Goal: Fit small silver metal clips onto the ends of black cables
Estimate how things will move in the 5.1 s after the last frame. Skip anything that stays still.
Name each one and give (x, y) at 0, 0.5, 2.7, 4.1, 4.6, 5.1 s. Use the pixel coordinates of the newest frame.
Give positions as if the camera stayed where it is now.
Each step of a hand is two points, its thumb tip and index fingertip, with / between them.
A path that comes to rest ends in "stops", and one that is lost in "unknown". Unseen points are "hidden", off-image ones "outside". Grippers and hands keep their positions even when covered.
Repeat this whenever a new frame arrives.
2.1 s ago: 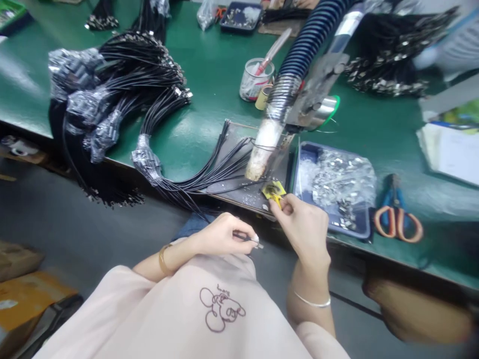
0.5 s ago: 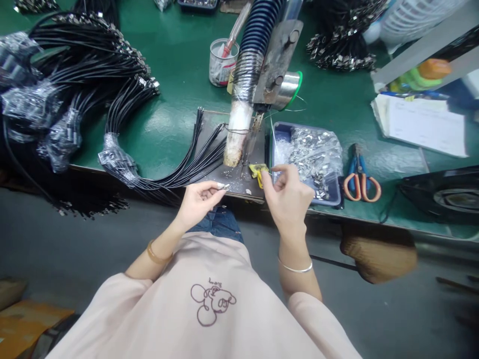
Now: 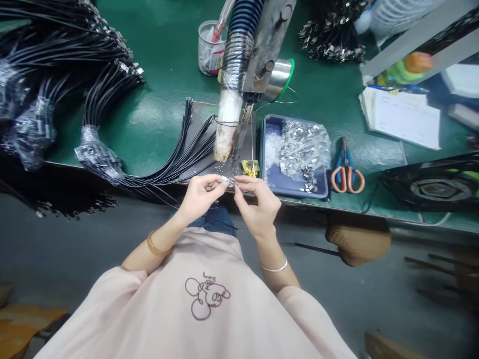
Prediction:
black cable: hidden hidden (179, 184) (213, 191) (215, 193) (216, 186)
left hand: (235, 183)/(228, 190) (235, 175)/(229, 181) (188, 190)/(184, 186) (229, 189)/(229, 193) (236, 192)/(226, 197) (235, 191)/(227, 187)

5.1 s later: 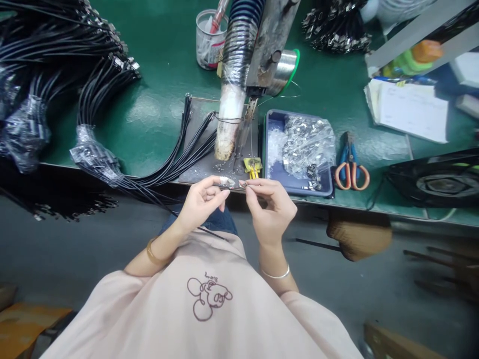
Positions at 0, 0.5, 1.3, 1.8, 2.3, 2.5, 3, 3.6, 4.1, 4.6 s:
black cable: (217, 186) (219, 188) (217, 185) (217, 179) (217, 175) (217, 174) (217, 176) (217, 179) (216, 181) (218, 176)
small silver metal clip: (241, 183) (236, 188) (235, 183) (234, 175) (234, 170) (234, 170) (234, 172) (234, 174) (235, 176) (235, 172)
left hand: (238, 192)/(229, 187) (239, 193)/(230, 190) (240, 185)/(229, 190) (236, 178)/(230, 182) (235, 172)/(230, 177) (235, 173)/(230, 178) (233, 175)/(230, 179) (236, 178)/(229, 184) (240, 180)/(230, 184) (239, 175)/(230, 178)
right hand: (247, 187)/(245, 190) (240, 193)/(237, 195) (240, 188)/(240, 190) (238, 182)/(235, 187) (238, 177)/(234, 181) (238, 177)/(234, 182) (238, 176)/(234, 181) (239, 179)/(235, 183) (266, 184)/(268, 179) (240, 179)/(239, 183)

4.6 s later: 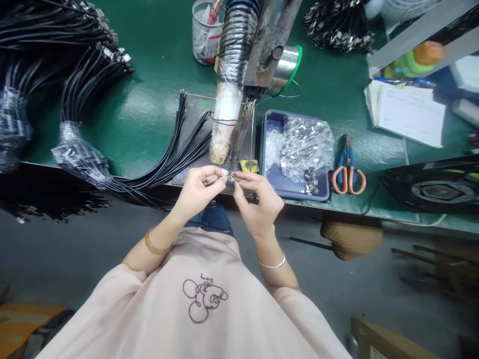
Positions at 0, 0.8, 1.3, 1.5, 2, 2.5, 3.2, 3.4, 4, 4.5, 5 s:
black cable: (213, 181) (213, 181) (212, 181) (212, 181) (211, 182) (212, 180) (211, 183) (213, 188) (214, 198) (210, 198) (217, 221)
small silver metal clip: (231, 177) (231, 177) (230, 177) (230, 178) (230, 178) (230, 177) (230, 176) (233, 182) (233, 192) stops
left hand: (235, 180)/(226, 182) (227, 182)/(226, 185) (228, 180)/(225, 183) (230, 180)/(225, 182) (229, 181)/(226, 184) (230, 180)/(225, 182) (227, 182)/(227, 184) (227, 186)/(230, 188) (233, 195)/(226, 206) (232, 198)/(228, 200) (235, 222)/(232, 227)
right hand: (235, 183)/(235, 188) (235, 182)/(234, 189) (233, 184)/(233, 191) (234, 183)/(233, 190) (233, 183)/(231, 189) (234, 181)/(232, 187) (235, 184)/(232, 189) (238, 184)/(235, 187) (240, 189)/(241, 194) (233, 198)/(233, 202) (274, 174)/(273, 178)

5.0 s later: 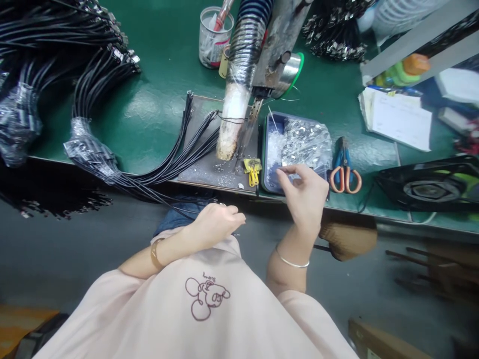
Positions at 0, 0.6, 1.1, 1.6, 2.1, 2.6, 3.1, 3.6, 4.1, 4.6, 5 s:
black cable: (221, 217) (216, 189) (222, 192) (225, 195) (225, 195) (222, 196) (214, 185) (218, 177) (218, 180) (223, 213) (192, 184)
small silver metal clip: (237, 188) (235, 189) (240, 182) (239, 187) (240, 188) (243, 187) (233, 180) (235, 173) (234, 176) (236, 216) (210, 180)
left hand: (239, 218)/(235, 223) (240, 190)/(227, 196) (233, 190)/(229, 193) (232, 190)/(234, 196) (235, 190)/(237, 193) (237, 192)/(235, 198) (237, 184)/(229, 186) (231, 175)/(229, 180) (229, 179)/(228, 184) (231, 217)/(228, 222) (210, 180)/(209, 183)
right hand: (277, 172)/(276, 176) (292, 169)/(293, 174) (247, 184)/(241, 191) (247, 182)/(242, 194) (242, 185)/(241, 199) (245, 184)/(241, 194) (253, 185)/(254, 189) (239, 179)/(235, 181) (238, 182)/(236, 187) (299, 199)/(299, 198) (300, 175)/(307, 183)

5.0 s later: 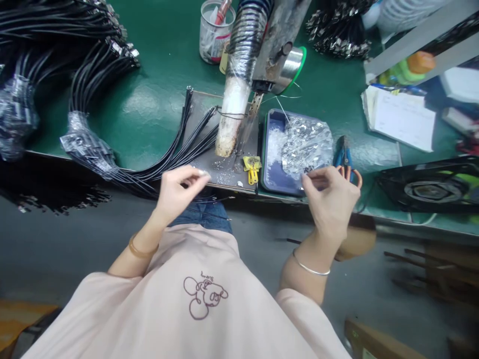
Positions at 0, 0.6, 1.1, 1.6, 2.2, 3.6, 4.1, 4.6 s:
black cable: (190, 181) (163, 169) hidden hidden hidden hidden hidden hidden
black cable: hidden hidden (235, 232) (218, 184) (222, 189) (217, 188) (215, 184) (215, 183)
small silver metal clip: hidden (294, 174) (299, 173) (246, 180) (240, 187) (238, 185) (234, 182) (234, 178)
left hand: (209, 177)/(208, 180) (175, 164)/(179, 165) (237, 254)/(243, 247) (242, 185)/(231, 185) (251, 187)/(235, 202) (241, 189)/(230, 191) (238, 184)/(229, 190) (238, 181)/(230, 186)
right hand: (300, 173)/(306, 181) (293, 174)/(300, 178) (299, 176)/(301, 180) (250, 183)/(248, 187) (242, 186)/(239, 188) (257, 183)/(252, 182) (244, 184)/(243, 187) (237, 186)/(236, 188)

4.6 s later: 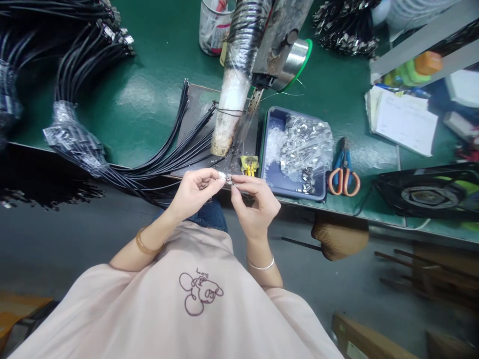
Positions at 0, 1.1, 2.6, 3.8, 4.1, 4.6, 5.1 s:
black cable: (210, 182) (211, 173) stops
small silver metal clip: (229, 178) (230, 168) stops
left hand: (233, 182)/(225, 186) (230, 172)/(226, 175) stops
right hand: (233, 187)/(231, 189) (235, 175)/(230, 179) (235, 177)/(234, 183) (234, 174)/(231, 179) (234, 176)/(232, 181) stops

